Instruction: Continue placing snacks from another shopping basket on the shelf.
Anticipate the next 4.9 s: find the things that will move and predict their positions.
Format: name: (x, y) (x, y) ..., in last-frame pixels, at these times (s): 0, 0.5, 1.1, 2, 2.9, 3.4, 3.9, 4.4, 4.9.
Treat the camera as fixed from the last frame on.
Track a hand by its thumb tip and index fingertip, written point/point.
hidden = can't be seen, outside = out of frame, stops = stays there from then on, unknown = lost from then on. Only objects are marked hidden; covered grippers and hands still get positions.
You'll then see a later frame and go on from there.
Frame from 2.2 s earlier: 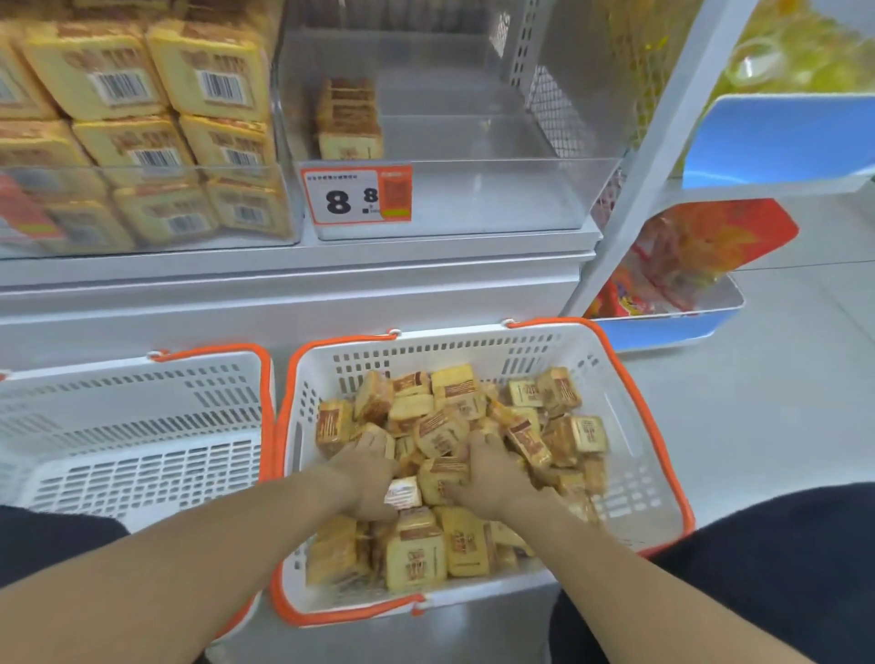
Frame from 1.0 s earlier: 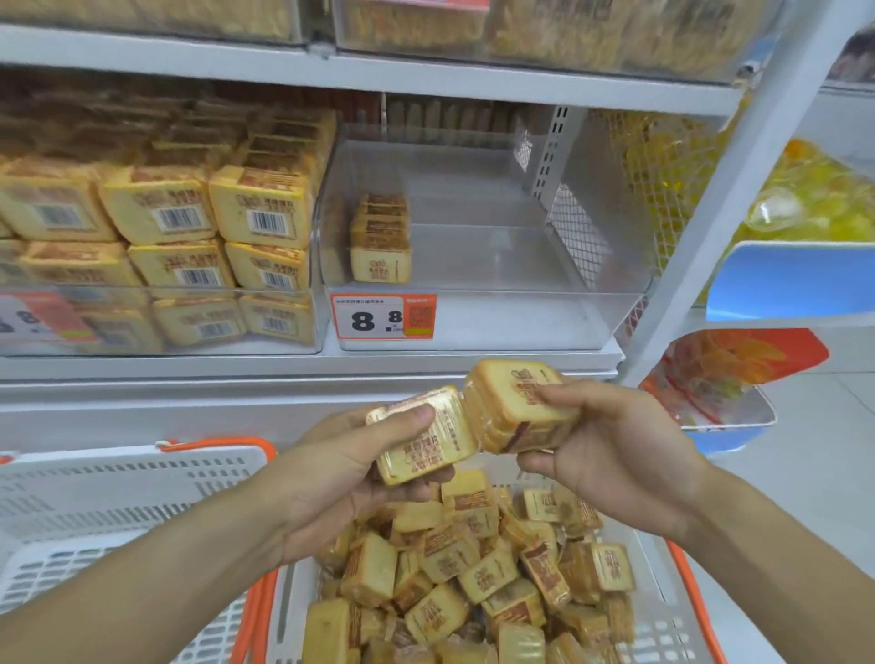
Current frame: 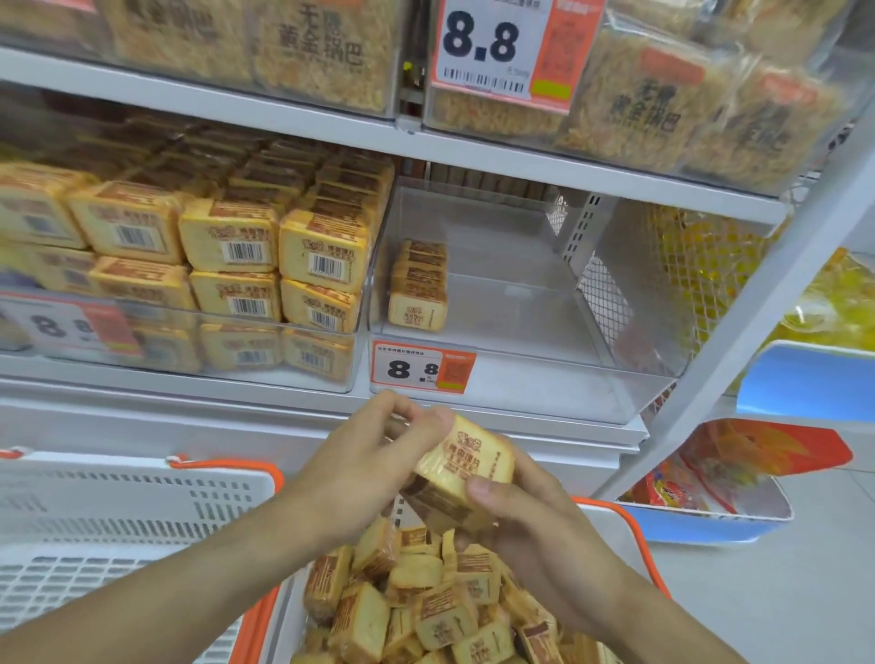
small yellow snack pack: (444, 507) (444, 308) (429, 309) (420, 309) stops
small yellow snack pack: (465, 460) (430, 273) (432, 324) (417, 327) stops
small yellow snack pack: hidden hidden hidden hidden outside (450, 535) (461, 491) (446, 494) (458, 509)
small yellow snack pack: hidden hidden hidden hidden (469, 655) (534, 531) (541, 473) (510, 460) (522, 485)
left hand: (455, 411)/(439, 427) (391, 418)/(399, 322) (393, 420)/(399, 324) (391, 612)/(374, 590) outside (462, 542)/(459, 550) (466, 510)/(457, 489) (440, 468)/(465, 478) (458, 473)/(471, 487)
right hand: (466, 487)/(442, 440) (438, 282)/(447, 264) (431, 358)/(454, 333) (459, 556)/(456, 550) outside/(468, 640) (534, 530)/(521, 480) (548, 515)/(555, 446) (511, 517)/(538, 432) (528, 435)/(499, 454)

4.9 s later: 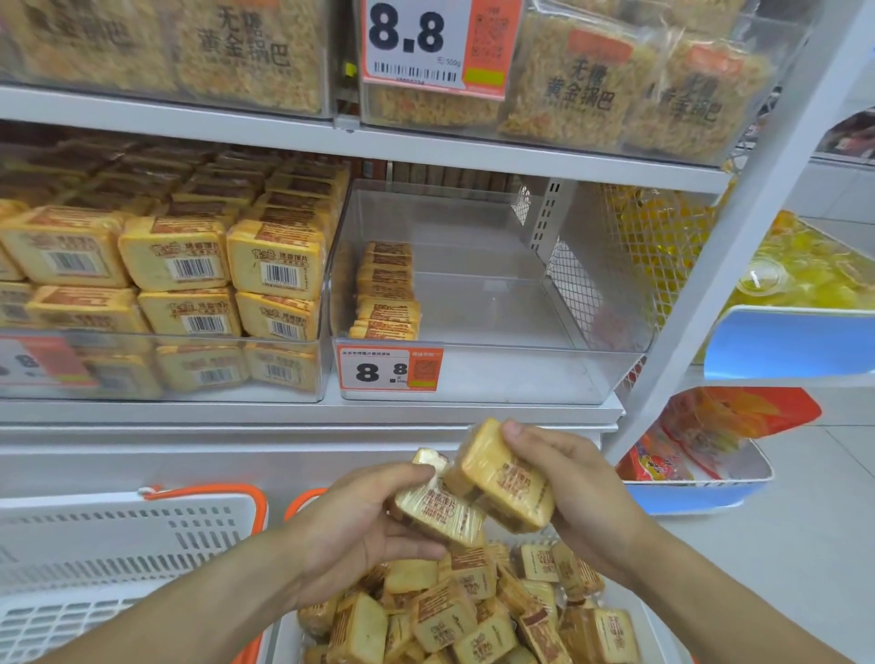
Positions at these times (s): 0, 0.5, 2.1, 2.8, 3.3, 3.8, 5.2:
small yellow snack pack: (437, 507) (431, 519) (438, 260) stops
small yellow snack pack: (500, 475) (454, 479) (440, 281) stops
small yellow snack pack: hidden hidden hidden hidden outside (397, 549) (420, 456)
small yellow snack pack: hidden hidden hidden hidden (439, 625) (494, 552) (498, 448)
left hand: (434, 470)/(451, 483) (455, 449)/(470, 469) (399, 427)/(394, 337) (380, 592)/(385, 565) outside/(370, 608) (406, 514)/(430, 554) (442, 450)/(455, 448)
right hand: (499, 424)/(475, 446) (471, 425)/(428, 440) (449, 298)/(469, 252) (456, 529)/(450, 512) (451, 646)/(451, 593) (489, 541)/(477, 509) (522, 468)/(501, 417)

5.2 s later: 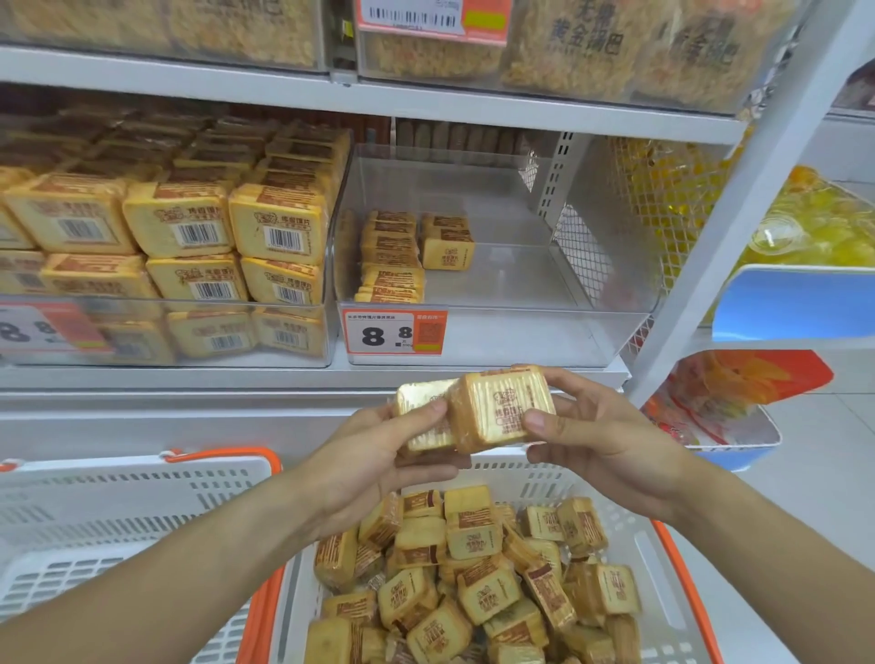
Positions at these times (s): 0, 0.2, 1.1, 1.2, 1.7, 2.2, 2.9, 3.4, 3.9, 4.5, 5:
small yellow snack pack: (425, 416) (420, 425) (521, 244) (505, 227) (466, 262) (448, 252) stops
small yellow snack pack: (502, 407) (485, 414) (496, 278) (479, 260) (463, 287) (448, 274) (451, 282) stops
small yellow snack pack: hidden hidden hidden hidden hidden hidden hidden outside outside (433, 505) (424, 428)
small yellow snack pack: hidden hidden hidden hidden hidden hidden hidden outside outside (542, 498) (534, 429)
left hand: (446, 409)/(459, 408) (447, 385)/(471, 404) (407, 379)/(399, 297) (403, 388)/(400, 301) (399, 377)/(396, 297) (400, 380)/(397, 308) (430, 436)/(426, 413) outside/(408, 654) outside (444, 456)/(454, 480) (424, 367)/(461, 395)
right hand: (524, 424)/(504, 378) (497, 428)/(488, 391) (488, 291)/(507, 235) (473, 278)/(489, 221) (476, 307)/(485, 262) (447, 299)/(449, 284) (490, 450)/(478, 449) (484, 654)/(487, 601) outside (522, 460)/(507, 470) (547, 467)/(503, 435)

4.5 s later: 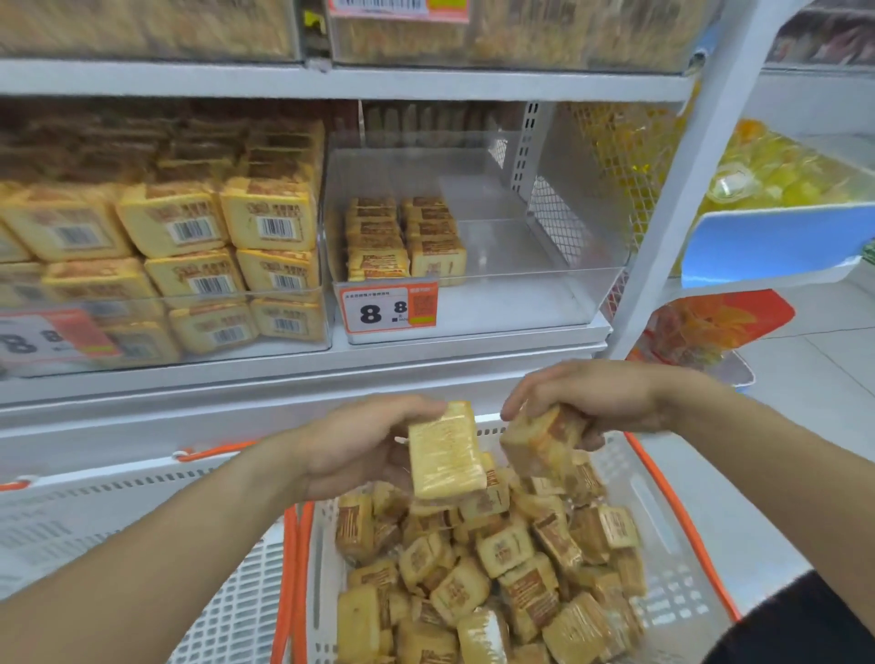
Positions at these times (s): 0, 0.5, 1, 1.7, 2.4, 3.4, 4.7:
small yellow snack pack: (446, 450) (432, 376) (447, 382) (413, 396) (421, 423) (452, 440) (433, 257)
small yellow snack pack: (541, 441) (529, 373) (527, 340) (514, 342) (505, 371) (485, 412) (439, 277)
left hand: (451, 409)/(461, 431) (427, 323)/(460, 352) (460, 425)/(447, 337) (412, 341)/(452, 379) (451, 392)/(452, 409) (477, 391)/(469, 404) (384, 341)/(362, 264)
right hand: (521, 410)/(507, 421) (544, 402)/(502, 385) (539, 300)/(522, 361) (513, 370)/(511, 341) (508, 362)/(512, 347) (469, 371)/(450, 385) (433, 296)/(460, 270)

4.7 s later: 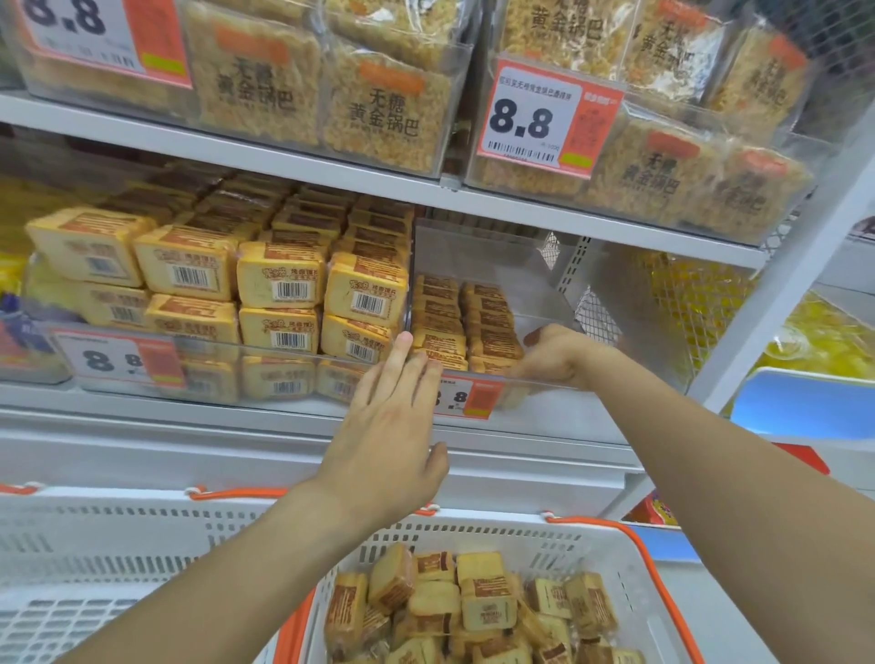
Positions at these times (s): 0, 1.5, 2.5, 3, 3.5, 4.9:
small yellow snack pack: hidden outside (465, 534) (466, 510) (475, 502) (520, 448)
small yellow snack pack: hidden outside (555, 504) (530, 500) (534, 499) (537, 494)
left hand: (448, 434)/(438, 352) outside (493, 516)/(478, 519) (485, 500)/(475, 507) (485, 489)/(481, 488) (560, 497)/(528, 409)
right hand: (489, 389)/(513, 366) outside (572, 522)/(551, 492) (516, 557)/(532, 495) (521, 562)/(537, 444) (531, 518)/(535, 435)

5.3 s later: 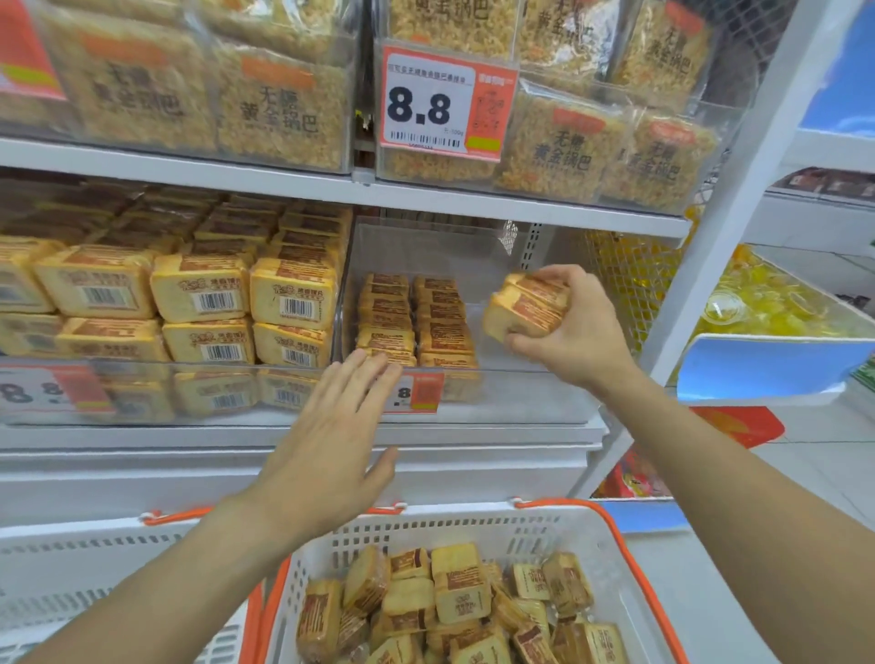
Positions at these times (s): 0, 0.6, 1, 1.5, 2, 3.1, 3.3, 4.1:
small yellow snack pack: (540, 293) (495, 301) (481, 294) stops
small yellow snack pack: (517, 316) (492, 320) stops
small yellow snack pack: hidden hidden hidden hidden hidden outside (450, 639) (469, 537)
small yellow snack pack: hidden hidden hidden hidden hidden outside (538, 596) (520, 510)
left hand: (403, 443)/(398, 362) (402, 446)/(403, 353) (401, 441)/(404, 362) (417, 639)/(412, 631) outside/(434, 652) outside/(428, 624) (446, 624)/(439, 594) (490, 538)/(473, 503)
right hand: (508, 344)/(534, 281) (510, 269)/(541, 283) (492, 296)/(496, 277) (481, 574)/(478, 565) outside/(509, 661) outside/(504, 619) (546, 594)/(549, 578) (531, 501)/(522, 519)

